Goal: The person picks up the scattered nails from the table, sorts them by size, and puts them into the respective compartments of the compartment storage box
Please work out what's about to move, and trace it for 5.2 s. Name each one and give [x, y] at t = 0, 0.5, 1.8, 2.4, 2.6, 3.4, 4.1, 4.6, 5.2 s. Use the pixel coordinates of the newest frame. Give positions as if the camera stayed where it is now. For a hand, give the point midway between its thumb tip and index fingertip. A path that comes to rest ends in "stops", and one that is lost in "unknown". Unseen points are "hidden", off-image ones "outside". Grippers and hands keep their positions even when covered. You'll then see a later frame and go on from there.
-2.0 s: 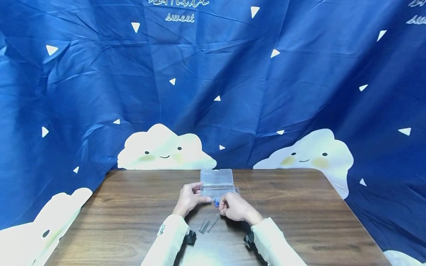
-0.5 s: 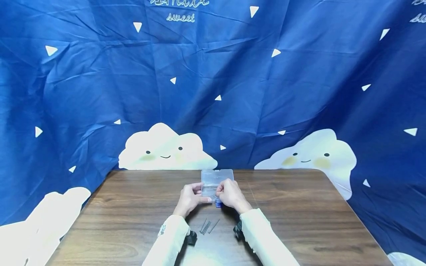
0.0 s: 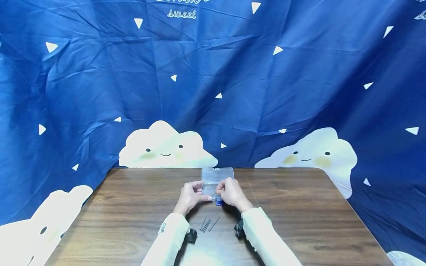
long metal nail: [214, 225] [214, 225] [213, 226] [214, 218] [215, 214] [219, 195] [219, 186] stops
right hand: [222, 192] [223, 197] [227, 221] [226, 215] [226, 211] [229, 193] [229, 183] stops

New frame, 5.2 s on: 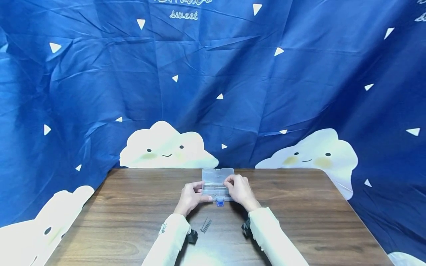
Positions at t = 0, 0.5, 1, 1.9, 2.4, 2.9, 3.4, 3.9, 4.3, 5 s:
dark metal nail: [208, 226] [208, 226] [208, 226] [207, 224] [212, 210] [221, 194] [224, 190] [225, 190] [226, 193] hidden
right hand: [229, 183] [224, 195] [217, 221] [221, 221] [224, 207] [231, 192] [234, 189] [235, 188] [235, 189] [230, 194]

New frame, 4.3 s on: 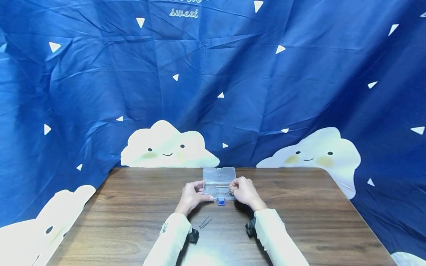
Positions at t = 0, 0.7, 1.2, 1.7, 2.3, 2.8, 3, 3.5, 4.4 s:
dark metal nail: [208, 223] [208, 223] [208, 223] [208, 223] [207, 224] [209, 216] [210, 213] [214, 204] [227, 190]
right hand: [236, 189] [231, 193] [223, 208] [217, 222] [219, 223] [220, 216] [220, 213] [224, 203] [236, 188]

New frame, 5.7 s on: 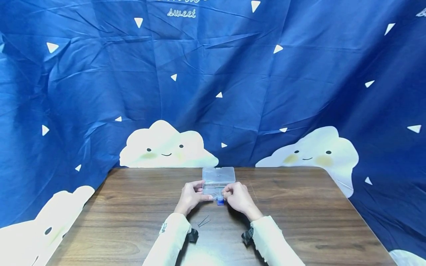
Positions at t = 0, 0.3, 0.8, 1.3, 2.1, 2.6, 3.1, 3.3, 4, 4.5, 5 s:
dark metal nail: [204, 223] [204, 223] [204, 223] [204, 223] [207, 210] [213, 197] [221, 190] [223, 188] [227, 192] [230, 194] hidden
right hand: [229, 194] [224, 200] [216, 219] [215, 222] [218, 208] [222, 196] [229, 187] [232, 186] [237, 188] [237, 186] [232, 193]

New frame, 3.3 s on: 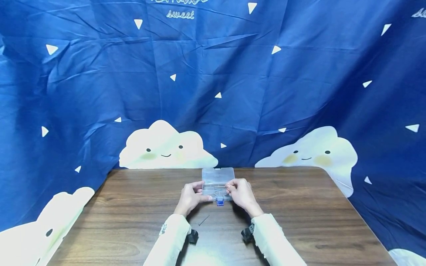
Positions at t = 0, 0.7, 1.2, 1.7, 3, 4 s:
dark metal nail: [222, 188] [227, 192] [229, 194] hidden hidden hidden
dark metal nail: [204, 220] [204, 220] [204, 220] [204, 220] [208, 213] [222, 190]
right hand: [232, 186] [236, 189] [237, 186] [231, 194] [223, 211] [230, 188]

